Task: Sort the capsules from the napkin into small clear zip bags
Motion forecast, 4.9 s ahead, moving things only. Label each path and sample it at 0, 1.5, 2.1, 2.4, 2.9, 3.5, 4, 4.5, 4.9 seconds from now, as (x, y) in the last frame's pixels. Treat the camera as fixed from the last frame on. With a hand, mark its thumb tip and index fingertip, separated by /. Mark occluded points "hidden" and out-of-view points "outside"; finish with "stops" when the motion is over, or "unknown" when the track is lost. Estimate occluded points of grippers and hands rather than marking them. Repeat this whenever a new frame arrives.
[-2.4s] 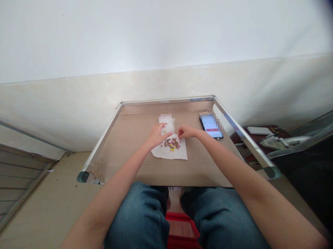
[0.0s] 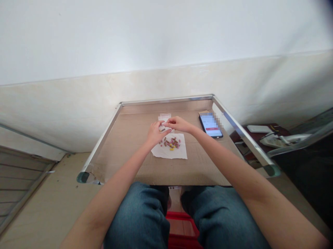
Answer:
left hand: (170, 130)/(165, 123) (165, 123)/(164, 125) (167, 125)/(166, 126) (166, 124)/(165, 126) (165, 122)/(163, 123) (166, 123)/(165, 125) (166, 123)/(166, 124) (164, 122)/(165, 123) (163, 122)/(163, 124)
right hand: (165, 125)/(167, 129) (171, 123)/(168, 119) (169, 124)/(167, 120) (168, 125)/(166, 120) (166, 122)/(168, 126) (168, 122)/(169, 126) (166, 123)/(168, 127) (168, 121)/(171, 127) (167, 122)/(171, 129)

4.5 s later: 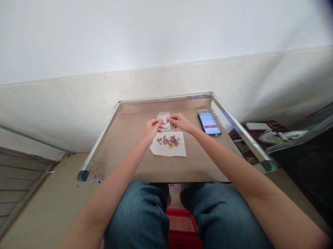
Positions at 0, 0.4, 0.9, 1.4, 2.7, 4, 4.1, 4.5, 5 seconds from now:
small clear zip bag: (164, 126) (164, 125) (156, 125) (145, 137) (138, 136) stops
small clear zip bag: hidden hidden hidden hidden (166, 126) (165, 128) (164, 128) (163, 128) (156, 125)
left hand: (163, 120)/(164, 122) (162, 120)/(162, 122) (152, 118)/(155, 120) (141, 128)/(142, 131) (162, 125)/(163, 122) (171, 132)/(167, 118) (171, 133)/(166, 118) (170, 132)/(166, 119) (161, 126)/(155, 119)
right hand: (167, 119)/(170, 125) (166, 120)/(170, 127) (167, 119)/(167, 121) (170, 125)/(173, 120) (171, 121)/(171, 121) (168, 123)/(165, 125) (168, 124)/(164, 126) (166, 124)/(164, 126) (171, 141)/(168, 139)

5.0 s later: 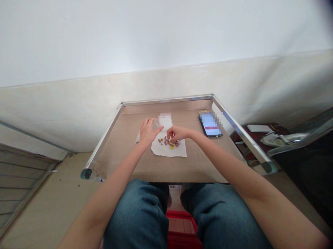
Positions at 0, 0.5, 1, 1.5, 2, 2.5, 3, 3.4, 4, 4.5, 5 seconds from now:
small clear zip bag: (157, 126) (158, 126) (159, 129) (160, 130) (163, 131) (158, 129) (158, 128) (158, 128) (159, 130) stops
left hand: (162, 127)/(157, 120) (163, 128)/(158, 121) (165, 132)/(161, 124) (166, 133)/(162, 125) (168, 135)/(165, 126) (163, 131)/(160, 124) (163, 130)/(159, 124) (164, 130)/(160, 124) (166, 132)/(162, 125) stops
right hand: (172, 142)/(169, 140) (173, 149)/(171, 148) (172, 149)/(170, 147) (172, 145)/(171, 146) (167, 128)/(167, 129) (172, 143)/(171, 139) (174, 149)/(173, 146) (174, 150)/(175, 146) (174, 147)/(174, 146) (174, 147)/(174, 147) (169, 129)/(169, 130)

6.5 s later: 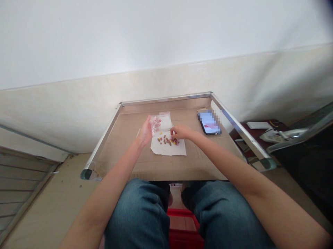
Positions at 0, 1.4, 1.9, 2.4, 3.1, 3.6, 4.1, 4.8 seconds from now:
left hand: (150, 116)/(161, 119) (162, 119)/(167, 122) (161, 120)/(162, 123) (161, 120)/(162, 122) (161, 120)/(161, 122) (161, 120)/(161, 122) (164, 121)/(165, 123) (165, 122)/(164, 123)
right hand: (173, 137)/(172, 136) (166, 121)/(167, 123) (168, 120)/(172, 126) (168, 119)/(169, 125) (169, 120)/(173, 125) (169, 120)/(172, 125) (167, 121)/(170, 127) (165, 122)/(167, 128)

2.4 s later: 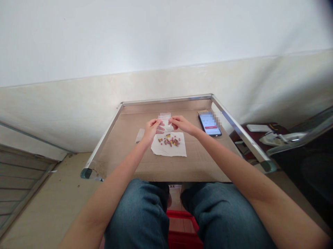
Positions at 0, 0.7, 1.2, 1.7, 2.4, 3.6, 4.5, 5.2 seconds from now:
small clear zip bag: (164, 128) (165, 128) (165, 129) (166, 129) (165, 130) (159, 133) (141, 133) (141, 133)
left hand: (162, 120)/(163, 123) (162, 121)/(163, 123) (162, 120)/(163, 122) (166, 122)/(166, 123) (166, 122)/(165, 124) (155, 124)/(154, 126) (144, 125)/(142, 122) (162, 128)/(164, 123)
right hand: (169, 120)/(170, 125) (170, 121)/(174, 126) (170, 121)/(173, 126) (168, 122)/(172, 127) (166, 123)/(168, 128) (162, 126)/(164, 126) (170, 124)/(171, 124) (169, 122)/(167, 123)

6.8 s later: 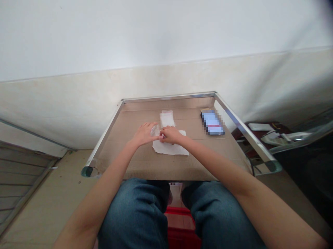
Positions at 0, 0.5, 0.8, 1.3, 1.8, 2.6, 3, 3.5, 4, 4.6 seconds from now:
small clear zip bag: (156, 131) (157, 131) (158, 131) (157, 129) (156, 129) (157, 129) (158, 129) (154, 132) (158, 132) (164, 132)
left hand: (162, 138)/(159, 125) (163, 139)/(159, 127) (163, 138)/(158, 128) (162, 134)/(156, 126) (162, 133)/(155, 125) (162, 134)/(156, 125) (163, 133)/(157, 124) (156, 121)/(158, 121) (160, 125)/(162, 123) (170, 130)/(170, 127)
right hand: (162, 140)/(162, 137) (162, 136)/(163, 134) (163, 129)/(163, 130) (164, 128)/(163, 129) (164, 137)/(165, 137) (162, 123)/(162, 126) (160, 125)/(160, 127) (166, 137)/(165, 137) (166, 130)/(165, 130) (167, 124)/(168, 124)

